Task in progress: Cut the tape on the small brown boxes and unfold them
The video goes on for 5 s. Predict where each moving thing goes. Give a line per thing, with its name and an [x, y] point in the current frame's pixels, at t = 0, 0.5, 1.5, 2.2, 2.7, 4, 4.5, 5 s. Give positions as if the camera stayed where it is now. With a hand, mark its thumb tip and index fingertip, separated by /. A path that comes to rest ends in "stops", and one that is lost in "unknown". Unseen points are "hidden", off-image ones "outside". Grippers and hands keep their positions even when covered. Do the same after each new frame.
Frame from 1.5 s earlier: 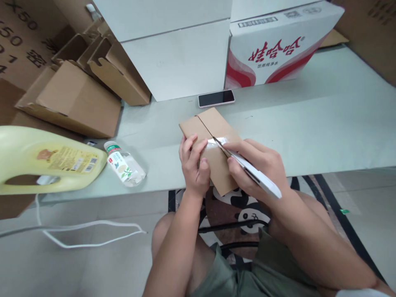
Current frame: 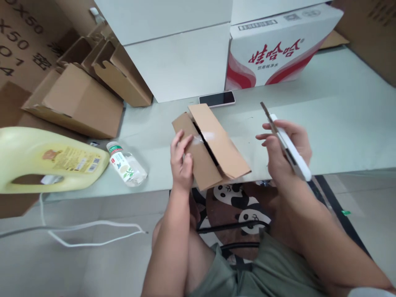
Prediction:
white utility knife: [288, 147] [252, 150] hidden hidden hidden [252, 148] stops
small brown cardboard box: [212, 147] [205, 140] [208, 137] [211, 160] [212, 139] [202, 142] [218, 135] [220, 129]
left hand: [190, 154]/[192, 137] [177, 147]/[175, 147] [170, 143]/[174, 153] [177, 156]/[172, 153] [180, 150]/[178, 149] [180, 148]/[174, 147] [185, 157]/[188, 142] [179, 150]/[170, 140]
right hand: [268, 136]/[270, 125] [250, 153]/[245, 138] [253, 140]/[249, 145] [284, 136]/[276, 144] [267, 133]/[258, 124] [290, 122]/[286, 134] [250, 136]/[248, 133] [265, 142]/[261, 134]

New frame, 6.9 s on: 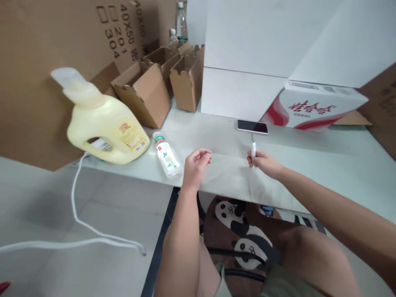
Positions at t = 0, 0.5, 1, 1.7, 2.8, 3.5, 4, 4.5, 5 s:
white utility knife: [253, 149] [139, 93] [197, 80] [333, 175] [351, 185] [328, 182] [322, 185] [325, 174] [395, 168]
small brown cardboard box: [145, 93] [145, 99] [178, 97] [252, 169] [248, 170] [248, 143] [252, 156] [242, 162] [245, 162]
left hand: [211, 154]/[211, 155] [196, 151]/[198, 153] [179, 151]/[183, 156] [241, 158]/[231, 144] [236, 154]/[239, 150] [237, 149]/[236, 164] [249, 161]/[235, 146] [258, 167]/[262, 157] [264, 168]/[260, 161]
right hand: [249, 160]/[249, 159] [134, 100]/[132, 93] [199, 93]/[200, 91] [304, 164]/[300, 166] [315, 182]/[313, 168] [299, 179]/[300, 157] [295, 182]/[286, 170] [319, 166]/[307, 168] [343, 166]/[336, 157]

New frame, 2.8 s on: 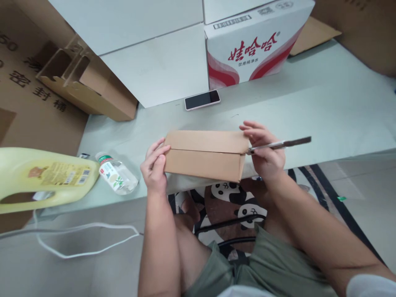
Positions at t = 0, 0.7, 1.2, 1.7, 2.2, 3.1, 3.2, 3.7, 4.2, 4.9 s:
white utility knife: [275, 146] [244, 156] [240, 162] [254, 140] [289, 120] [216, 171] [218, 173] [222, 170] [261, 150] [248, 140]
small brown cardboard box: [205, 154] [198, 125] [201, 140] [197, 149] [200, 148] [199, 145] [199, 145] [199, 145] [202, 145] [195, 130]
left hand: [162, 155]/[167, 147] [170, 145]/[185, 156] [183, 154]/[172, 141] [182, 163]/[189, 146] [185, 163]/[190, 151] [191, 162]/[192, 149] [192, 162]/[192, 149] [193, 162]/[194, 149] [188, 162]/[189, 150] [153, 153]/[162, 149]
right hand: [253, 151]/[244, 137] [227, 158]/[221, 133] [225, 163]/[210, 154] [251, 131]/[245, 137] [256, 130]/[251, 120] [203, 162]/[197, 152] [202, 162]/[197, 152] [203, 153]/[198, 155] [247, 135]/[241, 131] [246, 151]/[244, 126]

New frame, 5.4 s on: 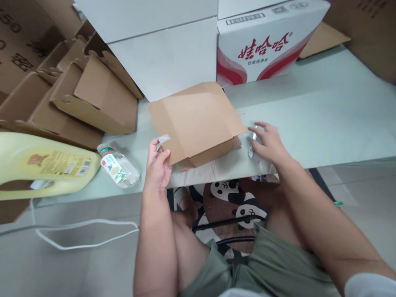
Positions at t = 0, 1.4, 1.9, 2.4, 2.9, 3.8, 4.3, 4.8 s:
white utility knife: [252, 143] hidden hidden hidden hidden [249, 139] [249, 139] [222, 132]
small brown cardboard box: [197, 124] [204, 154] [211, 165] [219, 177] [204, 144] outside [320, 39] [320, 39]
right hand: [249, 143]/[245, 130] [266, 131]/[258, 137] [265, 121]/[260, 125] [245, 136]/[257, 146] [266, 118]/[244, 133] [382, 91]/[355, 98] [267, 133]/[263, 125] [224, 141]/[227, 134]

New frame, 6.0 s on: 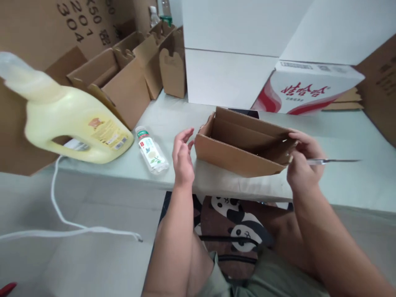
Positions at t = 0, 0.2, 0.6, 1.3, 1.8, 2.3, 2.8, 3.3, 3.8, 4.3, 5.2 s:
white utility knife: [322, 162] [323, 168] [333, 168] [318, 170] [328, 171] [303, 166] [329, 180] [326, 175] [328, 169] [306, 150] [308, 173]
small brown cardboard box: [244, 144] [248, 146] [242, 143] [240, 148] [238, 152] [223, 144] [246, 140] [251, 150] [230, 175] [238, 173] [248, 176]
left hand: [183, 142]/[188, 133] [203, 147]/[210, 135] [216, 143]/[216, 147] [225, 144]/[213, 145] [227, 142]/[216, 132] [204, 139]/[208, 135] [223, 143]/[223, 150] [247, 171]/[240, 169] [226, 148]/[220, 138] [235, 148]/[228, 139] [246, 152]/[239, 141]
right hand: [288, 149]/[290, 136] [293, 152]/[301, 140] [295, 161]/[300, 140] [291, 160]/[291, 145] [296, 164]/[289, 152] [282, 163]/[279, 149] [296, 177]/[296, 146] [298, 172]/[285, 163] [317, 156]/[297, 158] [304, 148]/[304, 148] [283, 171]/[278, 162]

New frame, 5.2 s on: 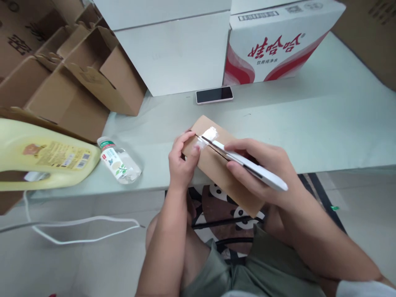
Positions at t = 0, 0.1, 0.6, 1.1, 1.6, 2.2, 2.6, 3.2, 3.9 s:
white utility knife: [249, 165] [244, 164] [237, 165] [278, 176] [261, 134] [256, 123] hidden hidden hidden
small brown cardboard box: [224, 165] [224, 165] [224, 164] [226, 163] [201, 153] [202, 152] [219, 123] [213, 125] [214, 149]
left hand: [200, 146]/[196, 134] [201, 146]/[196, 134] [201, 146]/[195, 133] [200, 146]/[192, 134] [158, 139]/[162, 132] [149, 141]/[147, 136] [180, 140]/[181, 137] [193, 147]/[167, 131] unknown
right hand: [231, 164]/[226, 153] [227, 164]/[222, 155] [226, 165]/[220, 160] [251, 165]/[248, 162] [256, 141]/[255, 131] [245, 162]/[232, 134] [234, 149]/[237, 137] [236, 148]/[239, 132] [269, 138]/[264, 136]

